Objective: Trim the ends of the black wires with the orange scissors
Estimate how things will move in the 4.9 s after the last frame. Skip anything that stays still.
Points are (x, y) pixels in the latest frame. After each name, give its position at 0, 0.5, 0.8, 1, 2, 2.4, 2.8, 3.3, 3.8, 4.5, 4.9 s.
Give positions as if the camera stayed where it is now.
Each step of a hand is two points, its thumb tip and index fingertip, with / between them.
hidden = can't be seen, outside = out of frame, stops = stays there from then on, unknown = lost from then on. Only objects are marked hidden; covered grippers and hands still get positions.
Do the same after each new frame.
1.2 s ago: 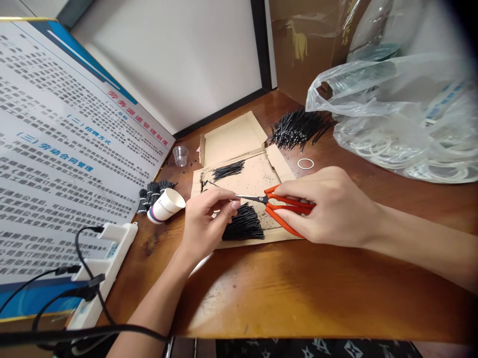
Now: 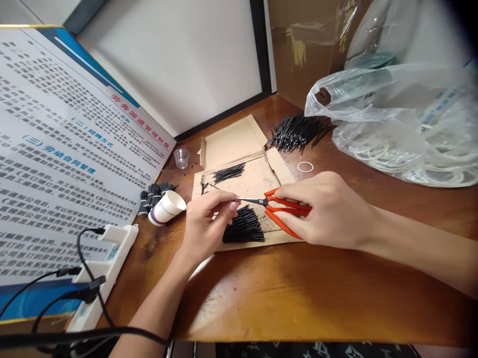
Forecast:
right hand: (275, 206)/(276, 209) (274, 207)/(275, 209) (275, 208)/(273, 210) (275, 207)/(278, 214) (275, 208)/(274, 212) (276, 206)/(280, 215) (275, 206)/(278, 214) (275, 205)/(283, 218) (274, 210)/(273, 213) stops

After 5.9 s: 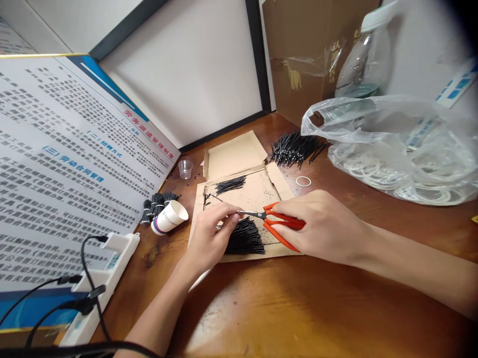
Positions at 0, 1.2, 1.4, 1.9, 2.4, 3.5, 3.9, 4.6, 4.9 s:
orange-handled scissors: (273, 217) (277, 204) (277, 207) (276, 207) (274, 215) (273, 205) (274, 208) (273, 212) (273, 214)
left hand: (241, 214)/(247, 218) (220, 204)/(227, 203) (225, 205)/(228, 209) (234, 205)/(239, 205) (240, 213)/(241, 217) (228, 190)/(231, 190) (235, 222)/(236, 227) (233, 216)/(238, 213) (235, 219)/(239, 218)
right hand: (274, 219)/(285, 230) (278, 205)/(282, 210) (276, 208)/(279, 210) (275, 211)/(277, 212) (273, 217)/(273, 218) (273, 207)/(279, 212) (275, 209)/(280, 214) (274, 214)/(276, 218) (274, 216)/(274, 220)

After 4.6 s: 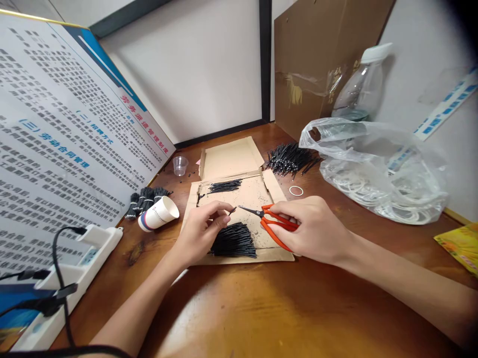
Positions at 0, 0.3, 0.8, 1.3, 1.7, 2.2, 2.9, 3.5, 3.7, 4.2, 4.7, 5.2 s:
orange-handled scissors: (269, 217) (269, 219) (268, 225) (268, 223) (268, 225) (266, 225) (273, 204) (271, 204) (261, 206) (262, 220) stops
short black wire: (223, 216) (223, 218) (224, 217) (224, 217) (224, 217) (223, 217) (225, 186) hidden hidden hidden hidden hidden
short black wire: hidden hidden hidden hidden hidden hidden hidden hidden hidden hidden (224, 226) (215, 216)
left hand: (229, 217)/(234, 215) (231, 220)/(235, 220) (234, 219)/(238, 228) (234, 219)/(238, 226) (234, 219)/(237, 226) (234, 221)/(236, 225) (223, 188)/(224, 189) (219, 215)/(220, 218) (232, 227)/(231, 231) (231, 232)/(234, 236) (227, 226)/(228, 230) (225, 219)/(225, 218)
right hand: (270, 219)/(271, 223) (270, 221)/(269, 225) (269, 226)/(269, 231) (271, 226)/(267, 227) (269, 227)/(266, 229) (268, 226)/(269, 232) (274, 206)/(277, 211) (269, 207)/(273, 213) (261, 210)/(264, 213) (260, 221)/(263, 226) stops

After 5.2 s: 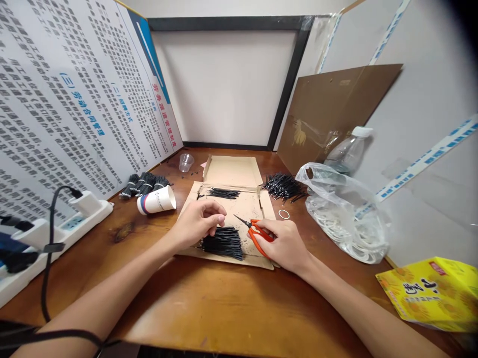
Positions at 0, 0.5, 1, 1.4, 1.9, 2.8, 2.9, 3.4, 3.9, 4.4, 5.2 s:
orange-handled scissors: (255, 229) (259, 236) (259, 236) (257, 237) (258, 236) (263, 223) (262, 223) (261, 225) (259, 229) (260, 228) (261, 232)
short black wire: (217, 214) (224, 222) (225, 223) (223, 223) (226, 223) (228, 192) hidden hidden hidden hidden hidden
short black wire: hidden hidden hidden hidden hidden hidden hidden hidden hidden (221, 227) (227, 220)
left hand: (225, 218)/(224, 218) (231, 227)/(231, 227) (234, 227)/(235, 231) (232, 227)/(235, 230) (233, 227)/(236, 234) (225, 197)/(232, 198) (219, 205)/(226, 208) (217, 225)/(219, 232) (218, 227)/(221, 233) (220, 226)/(223, 232) (230, 220)/(234, 228)
right hand: (253, 230)/(252, 233) (257, 237)/(255, 236) (260, 237)/(257, 236) (258, 239)/(254, 240) (259, 237)/(254, 238) (265, 224)/(257, 221) (265, 224)/(258, 224) (264, 226)/(258, 224) (258, 231)/(255, 228) (260, 229)/(257, 227) (261, 235)/(259, 235)

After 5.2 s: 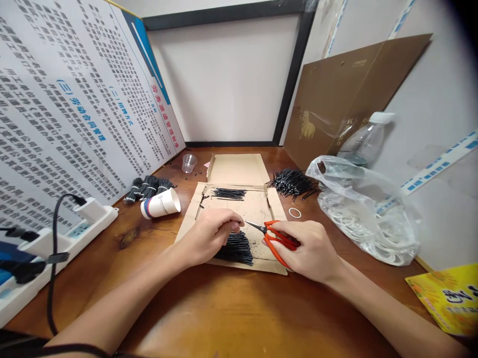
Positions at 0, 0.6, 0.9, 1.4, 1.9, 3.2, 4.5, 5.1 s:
left hand: (237, 222)/(241, 231) (237, 223)/(241, 231) (237, 223)/(242, 231) (237, 225)/(241, 233) (236, 223)/(242, 231) (237, 224)/(243, 232) (224, 231)/(225, 238) (233, 216)/(237, 220)

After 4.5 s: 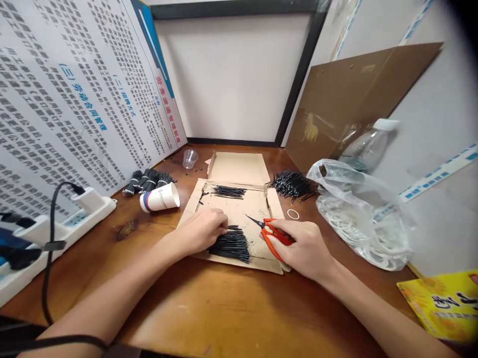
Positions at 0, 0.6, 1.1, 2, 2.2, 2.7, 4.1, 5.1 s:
left hand: (222, 228)/(223, 234) (233, 213)/(237, 217) (238, 220)/(240, 227) (238, 221)/(243, 229) (237, 220)/(241, 224) (237, 221)/(239, 226) (240, 218)/(243, 227) (240, 218)/(244, 229)

